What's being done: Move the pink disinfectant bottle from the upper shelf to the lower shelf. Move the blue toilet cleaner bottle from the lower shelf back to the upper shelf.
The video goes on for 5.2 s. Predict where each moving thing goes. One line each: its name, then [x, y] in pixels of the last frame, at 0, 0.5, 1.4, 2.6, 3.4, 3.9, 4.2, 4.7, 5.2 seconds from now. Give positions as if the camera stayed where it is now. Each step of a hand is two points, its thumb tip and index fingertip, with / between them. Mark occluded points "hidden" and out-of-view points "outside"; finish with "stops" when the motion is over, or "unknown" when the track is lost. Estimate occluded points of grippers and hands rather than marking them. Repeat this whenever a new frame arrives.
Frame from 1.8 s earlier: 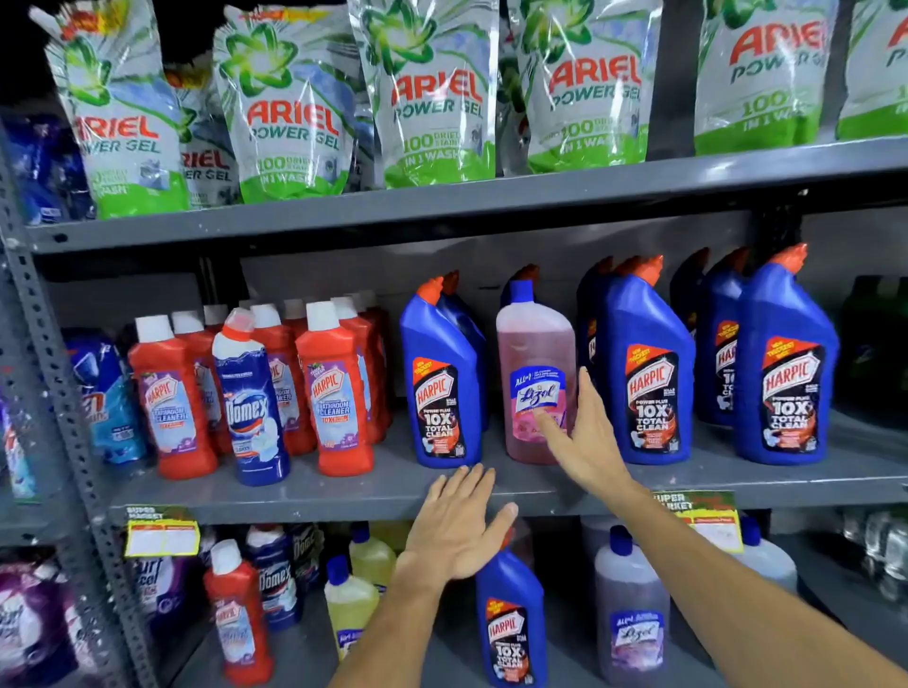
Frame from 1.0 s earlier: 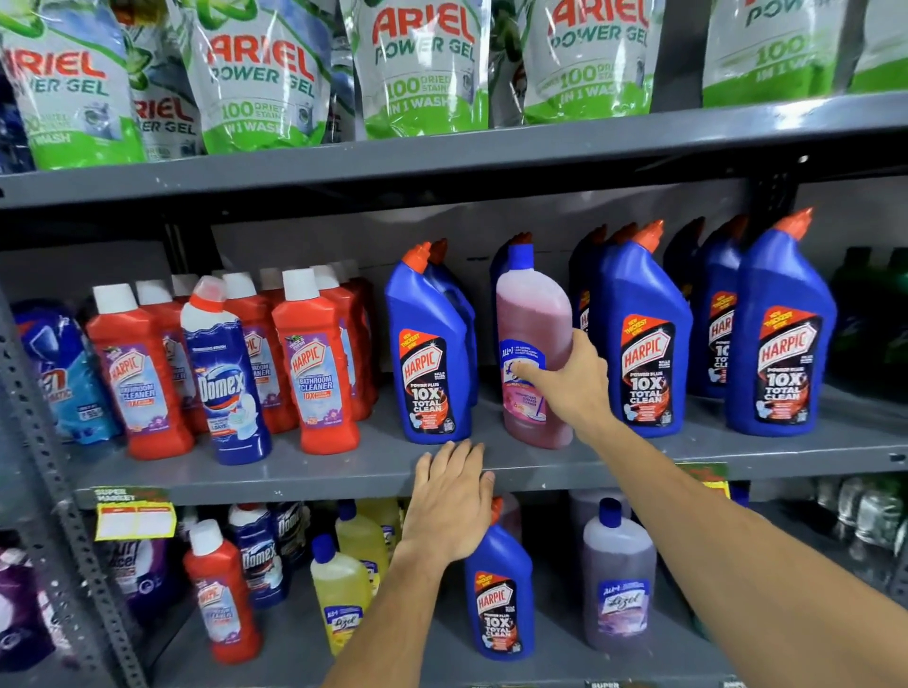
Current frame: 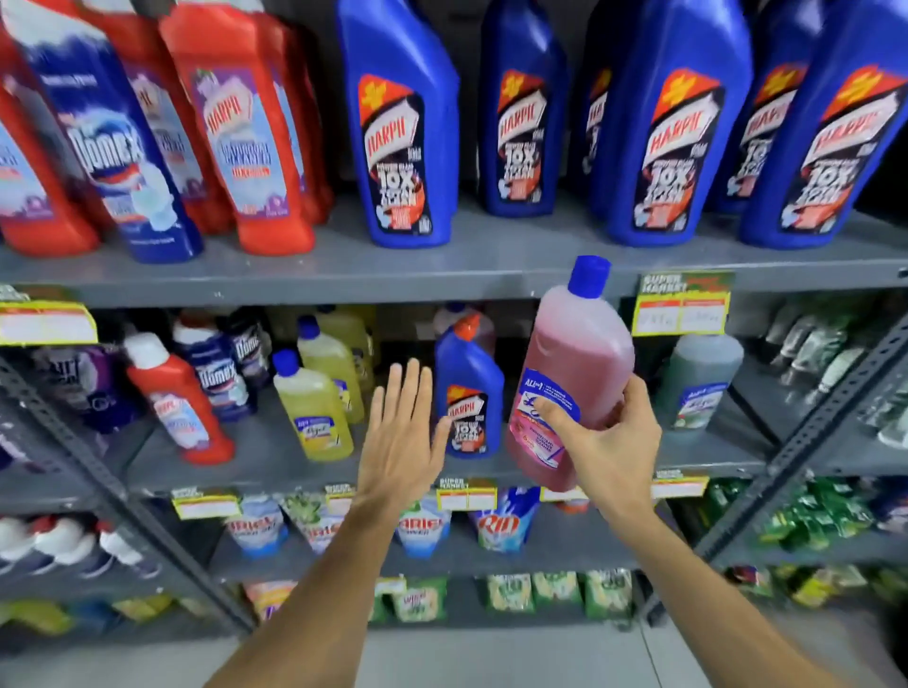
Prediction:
pink Lizol disinfectant bottle: [570, 380] [533, 386] [530, 381] [522, 379] stops
blue Harpic toilet cleaner bottle: [468, 393] [468, 393] [468, 393] [465, 393] [488, 333] [558, 97] [551, 123] [536, 128] [535, 130]
left hand: [444, 415]/[421, 369] [427, 475]/[409, 441] [425, 471]/[410, 441] [428, 474]/[410, 441] [401, 390]/[363, 345] [431, 283]/[407, 235] [427, 275]/[412, 252] stops
right hand: [540, 406]/[589, 378] [510, 404]/[556, 389] [515, 445]/[530, 448] [448, 400]/[480, 358] [468, 343]/[525, 289] [550, 38]/outside [535, 83]/[607, 35] [505, 229]/[597, 131] [520, 231]/[579, 150]

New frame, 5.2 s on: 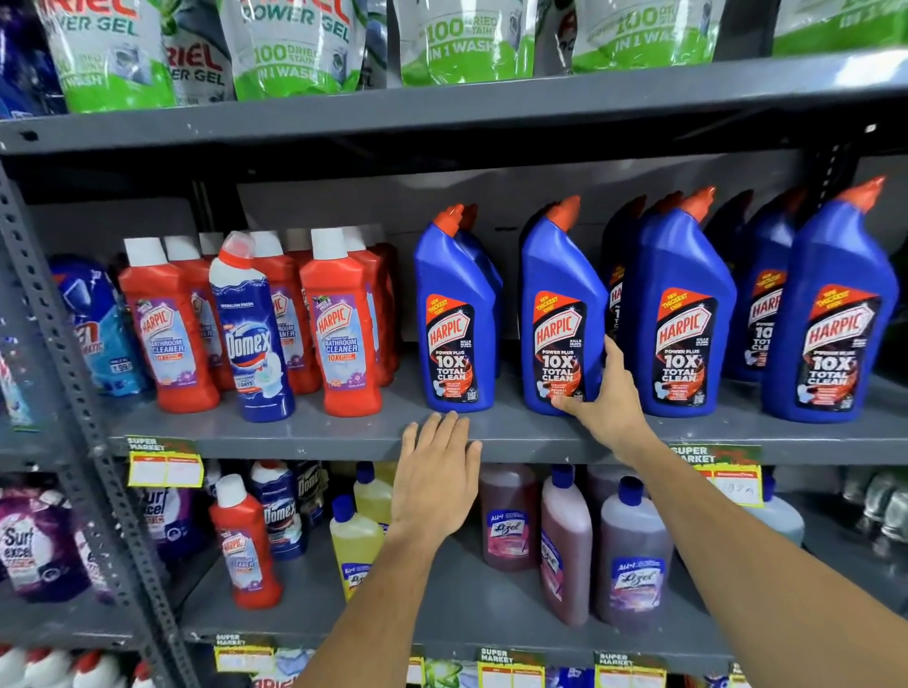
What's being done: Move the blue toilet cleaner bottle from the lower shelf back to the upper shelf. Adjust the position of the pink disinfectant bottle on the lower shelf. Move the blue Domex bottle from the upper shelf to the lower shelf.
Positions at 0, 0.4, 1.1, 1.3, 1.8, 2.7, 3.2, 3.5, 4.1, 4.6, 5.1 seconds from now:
pink Lizol disinfectant bottle: [566, 546] [566, 546] [566, 546] [566, 546] [566, 546] [542, 546] [525, 550] [523, 547] [517, 541] [516, 541] [510, 562]
blue Harpic toilet cleaner bottle: [563, 315] [559, 314] [559, 314] [558, 312] [542, 410] stops
left hand: [474, 441]/[462, 415] [473, 441]/[461, 417] [472, 442]/[464, 416] [477, 446]/[464, 415] [464, 592]/[447, 543] [445, 640]/[430, 598] [445, 639]/[431, 597] [446, 640]/[431, 598] [446, 642]/[431, 597] [446, 643]/[430, 598] [448, 629]/[429, 586]
right hand: [553, 402]/[599, 338] [555, 398]/[596, 343] [551, 399]/[600, 342] [535, 402]/[596, 341] [531, 537]/[567, 492] [534, 590]/[560, 554] [515, 615]/[540, 568] [515, 618]/[543, 570] [519, 621]/[534, 578] [523, 617]/[535, 581] [520, 623]/[548, 581]

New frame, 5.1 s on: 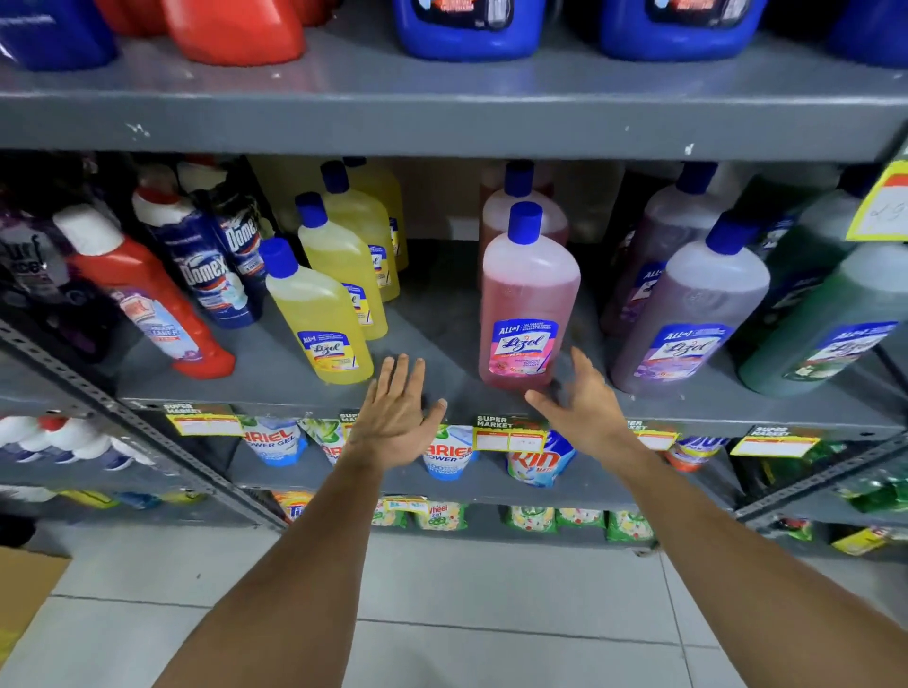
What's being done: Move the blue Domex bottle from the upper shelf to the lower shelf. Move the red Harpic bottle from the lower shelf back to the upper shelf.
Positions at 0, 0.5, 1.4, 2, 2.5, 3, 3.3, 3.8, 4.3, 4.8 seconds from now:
blue Domex bottle: [57, 31] [57, 31] outside outside outside [206, 310] [230, 304] [241, 270] [190, 275] [190, 275]
left hand: [440, 398]/[416, 355] [198, 285]/[112, 201] outside outside [25, 348]/outside [156, 396]/[133, 353] [178, 400]/[155, 364] [180, 397]/[161, 361] stops
right hand: [527, 393]/[563, 350] [379, 289]/[377, 239] outside outside outside [192, 359]/[219, 306] [222, 347]/[257, 302] [240, 313]/[285, 271] [180, 342]/[215, 305] [164, 333]/[192, 292]

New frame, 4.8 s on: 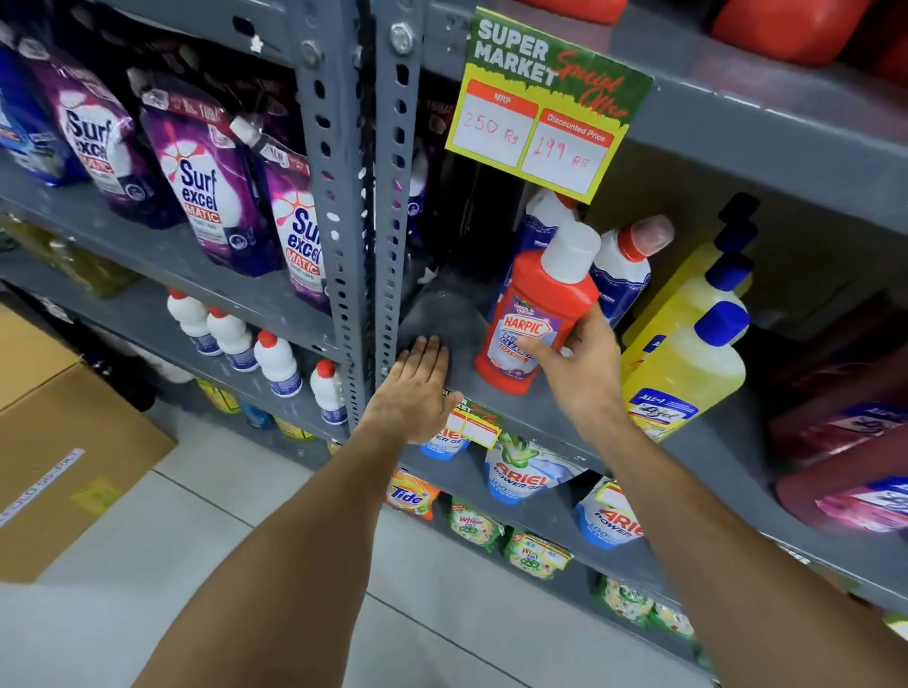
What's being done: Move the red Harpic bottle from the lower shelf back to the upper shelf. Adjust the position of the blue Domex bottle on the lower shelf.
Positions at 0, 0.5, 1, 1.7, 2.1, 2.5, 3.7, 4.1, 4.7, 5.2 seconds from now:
blue Domex bottle: [620, 277] [620, 277] [620, 277] [620, 277] [620, 277] [620, 277] [620, 277] [620, 277] [599, 299] [536, 296]
red Harpic bathroom cleaner bottle: [536, 312] [642, 321] outside outside outside outside outside outside hidden hidden
left hand: [457, 388]/[438, 343] [456, 341]/[417, 274] [642, 62]/outside [622, 79]/outside [618, 82]/outside [617, 83]/outside [579, 131]/outside [488, 375]/[460, 306] [447, 396]/[423, 354] [449, 398]/[424, 355]
right hand: [518, 338]/[552, 304] [615, 358]/[657, 296] unknown

